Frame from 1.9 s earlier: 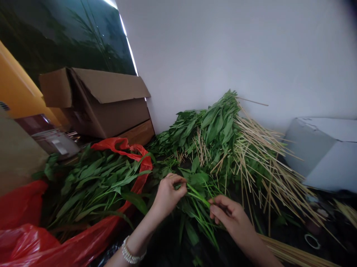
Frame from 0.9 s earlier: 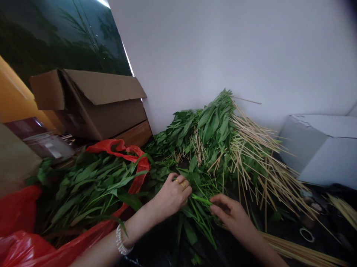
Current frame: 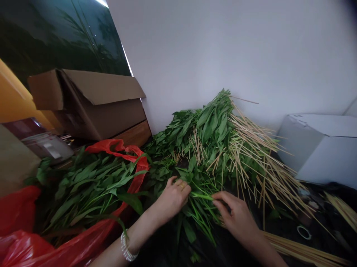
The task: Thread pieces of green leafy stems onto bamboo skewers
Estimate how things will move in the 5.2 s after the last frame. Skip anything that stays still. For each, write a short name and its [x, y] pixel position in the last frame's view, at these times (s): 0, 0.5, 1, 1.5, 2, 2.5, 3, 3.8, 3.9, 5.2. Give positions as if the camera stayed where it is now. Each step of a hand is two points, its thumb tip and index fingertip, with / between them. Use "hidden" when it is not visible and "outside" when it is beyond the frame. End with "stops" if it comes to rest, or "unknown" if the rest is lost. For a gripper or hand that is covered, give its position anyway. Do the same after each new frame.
bunch of plucked green leafy stem pieces: hidden [169, 194] [167, 198] [172, 194] [167, 204] [157, 194] [147, 203] [162, 181] [160, 194] [161, 204]
green leafy stem: [200, 196] [197, 195] [202, 200] [196, 204] [202, 210] [217, 199] hidden hidden hidden hidden
green leafy stem: hidden hidden hidden hidden hidden hidden [190, 205] [206, 169] [204, 166] [191, 197]
left hand: [186, 192]/[189, 195] [181, 178]/[184, 180] [194, 203]/[195, 204] [184, 183]/[188, 183] [199, 215]/[197, 210] [169, 168]/[170, 177] [161, 185]/[166, 185] [167, 157]/[169, 154] [161, 164]/[168, 167] [176, 192]/[183, 187]
right hand: [214, 201]/[209, 204] [213, 201]/[212, 204] [210, 205]/[205, 205] [208, 209]/[204, 212] [210, 212]/[204, 218] [221, 199]/[215, 200] [198, 211]/[201, 217] [245, 186]/[238, 195] [243, 186]/[237, 192] [211, 204]/[206, 205]

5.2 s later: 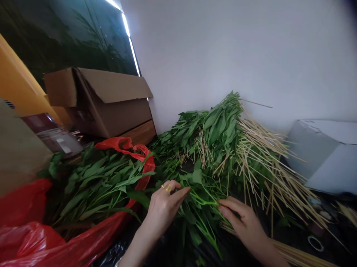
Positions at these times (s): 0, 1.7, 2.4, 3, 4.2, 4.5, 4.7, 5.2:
bunch of plucked green leafy stem pieces: [170, 203] [174, 221] [179, 197] [178, 200] [174, 199] [182, 205] [168, 193] [179, 203]
green leafy stem: [199, 199] [199, 194] [200, 197] [205, 198] [205, 200] [205, 197] [204, 197] [209, 206]
left hand: [185, 192]/[191, 188] [204, 263]/[217, 261] [192, 191]/[196, 195] [201, 196]/[204, 199] [202, 204]/[201, 205] [185, 179]/[188, 185] [166, 158]/[170, 164] [204, 213]/[207, 215]
right hand: [220, 207]/[214, 208] [220, 208]/[213, 205] [212, 209]/[204, 208] [218, 206]/[211, 206] [217, 210]/[211, 204] [219, 207]/[216, 214] [223, 205]/[218, 207] [219, 215]/[212, 218]

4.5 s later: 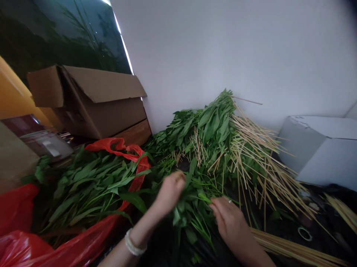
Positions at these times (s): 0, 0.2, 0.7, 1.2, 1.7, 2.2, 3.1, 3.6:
bunch of plucked green leafy stem pieces: [176, 205] [161, 194] [173, 204] [153, 195] [148, 207] [148, 199] [169, 198] [171, 200]
green leafy stem: [199, 196] [198, 195] [203, 205] hidden hidden hidden hidden hidden
green leafy stem: hidden hidden hidden hidden [192, 198] [194, 179] [202, 201] [201, 204]
left hand: [179, 179]/[181, 184] [158, 158]/[163, 165] [198, 212]/[201, 213] [162, 172]/[161, 169] [159, 182]/[162, 180] [154, 172]/[159, 171] [192, 195]/[195, 191] [191, 200]/[195, 201]
right hand: [213, 205]/[210, 212] [217, 202]/[212, 205] [213, 213]/[206, 217] [224, 198]/[217, 186] [213, 207]/[213, 210] [216, 203]/[218, 203] [220, 207]/[217, 208] [211, 208]/[208, 206]

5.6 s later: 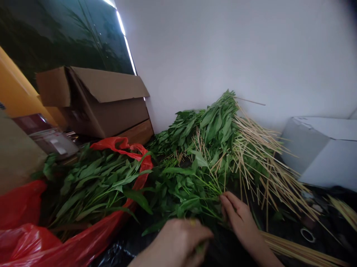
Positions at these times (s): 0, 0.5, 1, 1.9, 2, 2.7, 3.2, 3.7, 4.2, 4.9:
bunch of plucked green leafy stem pieces: hidden [171, 200] [167, 198] [166, 192] [171, 199] [173, 197] [145, 202] [144, 211] [164, 199] [164, 191]
green leafy stem: [199, 191] [203, 194] [198, 194] [196, 205] [197, 206] [211, 211] hidden hidden hidden hidden
green leafy stem: hidden hidden hidden hidden hidden hidden [197, 202] [194, 199] [197, 191] [198, 198]
right hand: [220, 197]/[221, 210] [212, 205]/[213, 218] [215, 204]/[214, 213] [216, 206]/[211, 209] [214, 207]/[210, 209] [221, 202]/[222, 217] [214, 208]/[215, 213] [213, 211]/[213, 217] [216, 206]/[215, 208] [211, 208]/[211, 215]

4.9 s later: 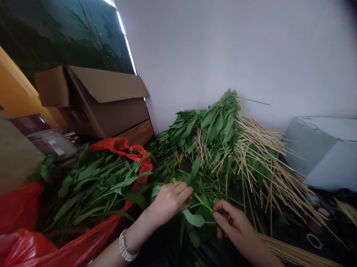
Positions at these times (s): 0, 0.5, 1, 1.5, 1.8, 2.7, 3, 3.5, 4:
bunch of plucked green leafy stem pieces: [164, 194] [158, 224] [173, 238] [161, 204] [173, 202] [180, 208] [165, 208] [170, 207] [185, 214]
green leafy stem: [200, 202] [201, 193] [197, 200] [201, 209] [201, 208] [202, 206] [205, 205] [206, 210] [206, 206]
left hand: [191, 196]/[192, 195] [171, 220]/[175, 225] outside [191, 213]/[191, 212] [179, 187]/[184, 192] [190, 198]/[194, 201] [169, 173]/[172, 178] [201, 211]/[206, 206] [198, 202]/[202, 208]
right hand: [213, 212]/[213, 219] [220, 205]/[220, 207] [218, 209]/[215, 212] [215, 214]/[210, 214] [216, 213]/[212, 216] [214, 212]/[209, 213] [225, 210]/[214, 205] [221, 212]/[211, 204] [214, 212]/[214, 225]

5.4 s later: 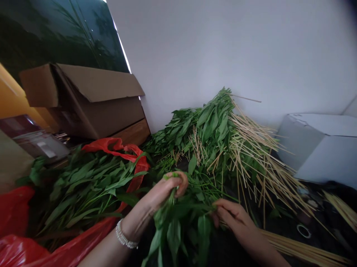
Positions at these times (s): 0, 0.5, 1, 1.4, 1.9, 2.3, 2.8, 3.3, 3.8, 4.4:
bunch of plucked green leafy stem pieces: [171, 218] [149, 212] [172, 213] [178, 214] [187, 224] [146, 187] [161, 167] [165, 165] stops
green leafy stem: [200, 209] [198, 191] [205, 211] [208, 216] [208, 211] hidden hidden hidden hidden hidden
green leafy stem: hidden hidden hidden hidden hidden hidden hidden [202, 190] [205, 188] [199, 178]
left hand: [185, 184]/[182, 192] [160, 177]/[158, 182] [203, 222]/[213, 218] [206, 217]/[209, 214] [208, 214]/[204, 212] [152, 148]/[154, 148] [178, 148]/[171, 149] [175, 153]/[171, 146] [186, 164]/[190, 161] [181, 164]/[185, 160]
right hand: [213, 206]/[213, 221] [214, 198]/[210, 202] [206, 214]/[209, 211] [212, 213]/[209, 213] [208, 214]/[209, 223] [208, 211]/[209, 219] [207, 209]/[210, 217] [226, 198]/[221, 197] [225, 194]/[220, 198] [215, 183]/[214, 183]

